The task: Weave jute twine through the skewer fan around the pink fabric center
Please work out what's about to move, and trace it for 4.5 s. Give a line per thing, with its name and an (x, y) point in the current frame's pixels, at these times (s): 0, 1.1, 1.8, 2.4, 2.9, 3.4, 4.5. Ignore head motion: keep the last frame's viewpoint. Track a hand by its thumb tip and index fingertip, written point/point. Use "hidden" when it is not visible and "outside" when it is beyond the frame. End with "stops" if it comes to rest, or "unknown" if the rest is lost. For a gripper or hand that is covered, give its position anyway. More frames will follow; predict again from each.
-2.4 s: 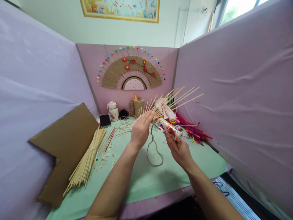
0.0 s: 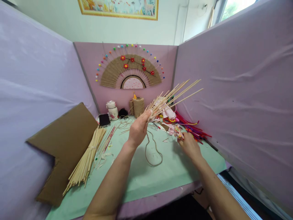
skewer fan with pink fabric center: (149, 111) (148, 115) (154, 119) (144, 129) (141, 131) (139, 130) (132, 117)
colorful patterned glue gun: (179, 134) (182, 145) stops
length of jute twine: (153, 150) (161, 151) (168, 146) (178, 155) (185, 138) (172, 150) (139, 146)
left hand: (147, 122)/(151, 112) (147, 122)/(151, 113) (154, 129)/(160, 124) (149, 141)/(154, 134) (146, 143)/(148, 132) (141, 143)/(145, 136) (130, 134)/(131, 128)
right hand: (178, 137)/(179, 136) (160, 141)/(158, 141) (170, 125)/(172, 130) (180, 140)/(179, 136) (209, 135)/(218, 133) (177, 130)/(179, 129) (143, 139)/(140, 135)

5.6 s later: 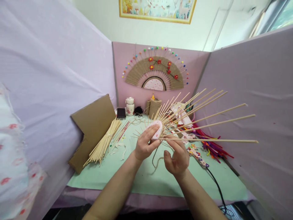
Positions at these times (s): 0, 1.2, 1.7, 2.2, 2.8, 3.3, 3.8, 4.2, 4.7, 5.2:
skewer fan with pink fabric center: (157, 125) (157, 125) (159, 127) (159, 127) (159, 128) (160, 128) (153, 120) (146, 119) stops
length of jute twine: (155, 154) (156, 154) (157, 157) (162, 156) (161, 157) (161, 156) (153, 147) (146, 148) (151, 148) (159, 148)
left hand: (158, 141)/(161, 134) (159, 141)/(162, 134) (161, 143)/(162, 130) (160, 143)/(161, 130) (161, 144)/(162, 131) (160, 143)/(161, 131) (148, 132)/(138, 122) (143, 126)/(137, 123) (146, 127)/(138, 118) (144, 125)/(141, 119)
right hand: (165, 150)/(167, 140) (166, 149)/(167, 139) (169, 141)/(170, 139) (169, 137)/(171, 138) (170, 146)/(169, 141) (172, 149)/(167, 143) (160, 141)/(164, 134) (147, 140)/(150, 134) (152, 137)/(152, 138) (159, 133)/(158, 136)

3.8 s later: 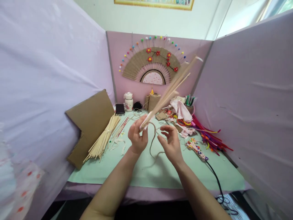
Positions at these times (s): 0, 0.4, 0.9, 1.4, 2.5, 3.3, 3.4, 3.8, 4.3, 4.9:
skewer fan with pink fabric center: (152, 115) (145, 113) (146, 113) (146, 114) (141, 113) (143, 115) (144, 115) (144, 115) (146, 116) (149, 119)
colorful patterned glue gun: (196, 150) (196, 150) (196, 150) (196, 150) (196, 150) (195, 145) (197, 146) (207, 136) (193, 135) (168, 135)
length of jute twine: (152, 142) (146, 143) (150, 143) (158, 143) (162, 143) (162, 142) (163, 142) (164, 142) (158, 147) (151, 146)
left hand: (147, 127)/(136, 117) (142, 121)/(135, 118) (144, 122)/(137, 113) (143, 120)/(139, 113) (141, 119)/(138, 113) (144, 120)/(140, 114) (144, 120)/(140, 114) (144, 120)/(141, 114) (147, 122)/(145, 115) (152, 126)/(151, 117)
right hand: (159, 135)/(164, 128) (146, 135)/(149, 129) (151, 132)/(151, 133) (158, 128)/(158, 130) (193, 151)/(197, 148) (195, 150)/(198, 147) (195, 150)/(201, 146) (199, 143)/(199, 141) (173, 143)/(173, 145) (159, 140)/(158, 140)

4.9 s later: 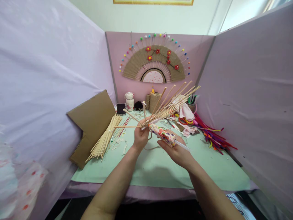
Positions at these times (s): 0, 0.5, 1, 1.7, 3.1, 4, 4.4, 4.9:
skewer fan with pink fabric center: (149, 119) (148, 118) (148, 116) (142, 113) (143, 113) (148, 116) (148, 118) (151, 120)
colorful patterned glue gun: (164, 135) (163, 135) (167, 135) (207, 151) hidden (179, 139) (156, 133) (161, 134)
length of jute twine: (151, 145) (151, 145) (149, 148) (161, 147) (161, 148) (160, 148) (156, 149) (157, 149)
left hand: (152, 125)/(151, 117) (151, 126)/(150, 118) (148, 123)/(145, 116) (136, 116)/(135, 116) (137, 118)/(136, 117) (144, 120)/(142, 118) (149, 126)/(148, 118) (154, 129)/(152, 120)
right hand: (158, 140)/(158, 140) (157, 140)/(157, 139) (160, 140)/(159, 139) (209, 157)/(206, 153) unknown

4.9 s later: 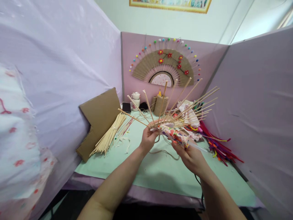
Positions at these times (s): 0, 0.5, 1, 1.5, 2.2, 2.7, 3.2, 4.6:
skewer fan with pink fabric center: (159, 122) (160, 122) (160, 122) (160, 121) (160, 122) (160, 122) (160, 123) (155, 116)
colorful patterned glue gun: (175, 136) (174, 135) (174, 135) (175, 136) (177, 134) (179, 134) hidden (206, 156)
left hand: (162, 131)/(160, 122) (162, 132)/(161, 122) (162, 132)/(162, 121) (162, 132)/(162, 122) (162, 130)/(162, 121) (161, 131)/(162, 121) (161, 131)/(162, 120) (155, 125)/(151, 115)

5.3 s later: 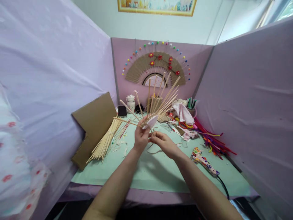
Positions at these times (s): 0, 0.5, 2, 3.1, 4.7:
length of jute twine: (152, 143) (180, 110) (187, 147) (156, 160) (157, 160)
left hand: (150, 126)/(147, 117) (151, 126)/(148, 117) (149, 124)/(145, 116) (152, 127)/(147, 118) (155, 130)/(152, 119)
right hand: (150, 136)/(152, 140) (192, 107)/(194, 106) (183, 109)/(181, 110) (150, 129)/(146, 125) (153, 136)/(149, 130)

